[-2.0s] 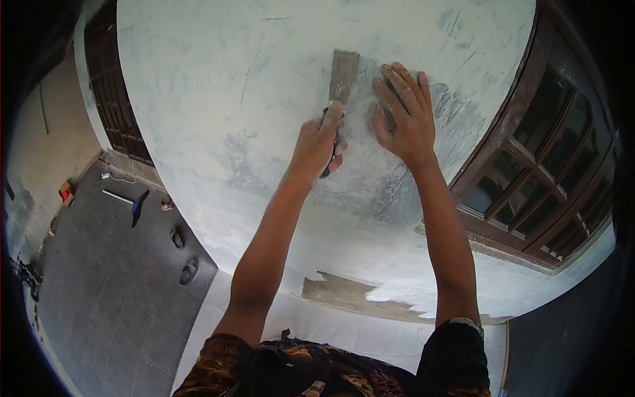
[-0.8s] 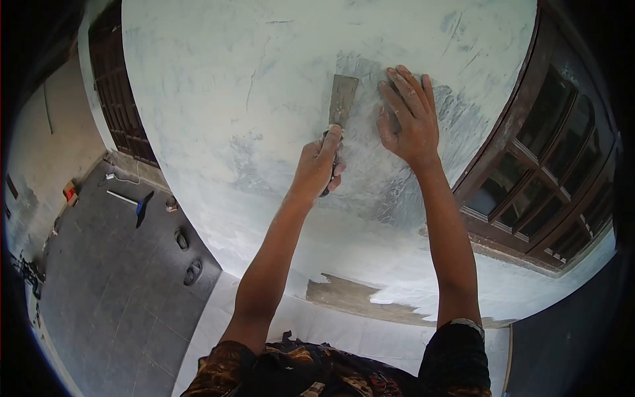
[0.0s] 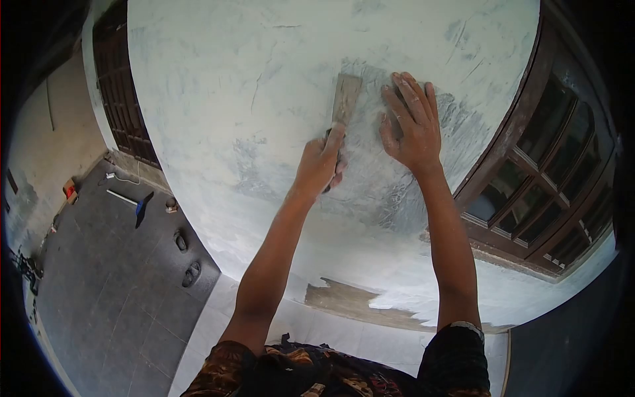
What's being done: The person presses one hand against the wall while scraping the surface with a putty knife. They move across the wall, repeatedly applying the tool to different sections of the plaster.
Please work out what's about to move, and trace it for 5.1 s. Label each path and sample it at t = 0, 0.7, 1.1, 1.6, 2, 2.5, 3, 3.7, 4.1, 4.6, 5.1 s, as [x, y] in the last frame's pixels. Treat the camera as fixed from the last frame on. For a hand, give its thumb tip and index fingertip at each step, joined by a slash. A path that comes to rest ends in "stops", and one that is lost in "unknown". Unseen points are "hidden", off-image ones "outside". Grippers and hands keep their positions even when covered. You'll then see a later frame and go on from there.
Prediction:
metal putty knife with black handle: [340, 126] [338, 126] [338, 117] [335, 122] [334, 125] [331, 136] [335, 114] [335, 120] [345, 118] [339, 121] [330, 145]
left hand: [342, 125]/[343, 151] [339, 124]/[340, 154] [339, 117]/[340, 146] [337, 120]/[341, 147] [336, 122]/[337, 151] [333, 134]/[332, 161] [337, 113]/[336, 144] [338, 117]/[336, 147] [347, 117]/[344, 150] [339, 120]/[340, 151] [331, 145]/[330, 173]

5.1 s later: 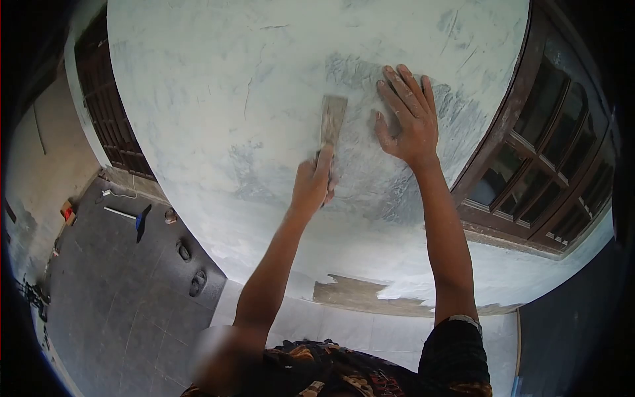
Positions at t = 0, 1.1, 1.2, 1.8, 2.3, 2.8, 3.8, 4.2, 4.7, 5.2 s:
metal putty knife with black handle: [328, 145] [330, 155] [335, 139] [345, 131] [329, 184] [314, 237] [306, 225] stops
left hand: [330, 145]/[331, 173] [331, 153]/[334, 179] [336, 138]/[339, 166] [349, 131]/[339, 157] [285, 148]/[294, 125] [292, 169]/[300, 146] [297, 198]/[296, 158] unknown
right hand: [383, 113]/[379, 85] [383, 113]/[381, 87] [382, 113]/[381, 87] [338, 162]/[339, 165] [322, 192]/[323, 193] [310, 237]/[307, 241] [302, 226]/[301, 236] stops

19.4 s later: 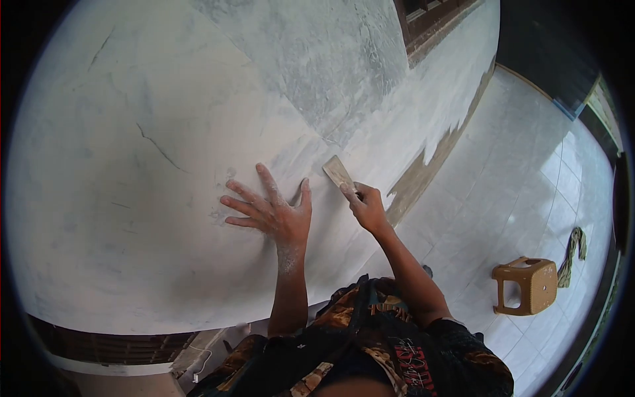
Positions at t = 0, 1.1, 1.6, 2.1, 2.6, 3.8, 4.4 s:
metal putty knife with black handle: [346, 184] [349, 169] [352, 174] [349, 171] [351, 177] stops
left hand: [304, 183]/[256, 165] [306, 182]/[258, 165] [304, 181]/[254, 166] [269, 165]/[216, 154] [250, 160]/[209, 149] [255, 161]/[226, 138] unknown
right hand: [340, 185]/[348, 200] [346, 172]/[354, 190] [347, 174]/[356, 190] [346, 173]/[352, 187] [347, 176]/[356, 193] [344, 178]/[357, 196] [341, 175]/[351, 194]

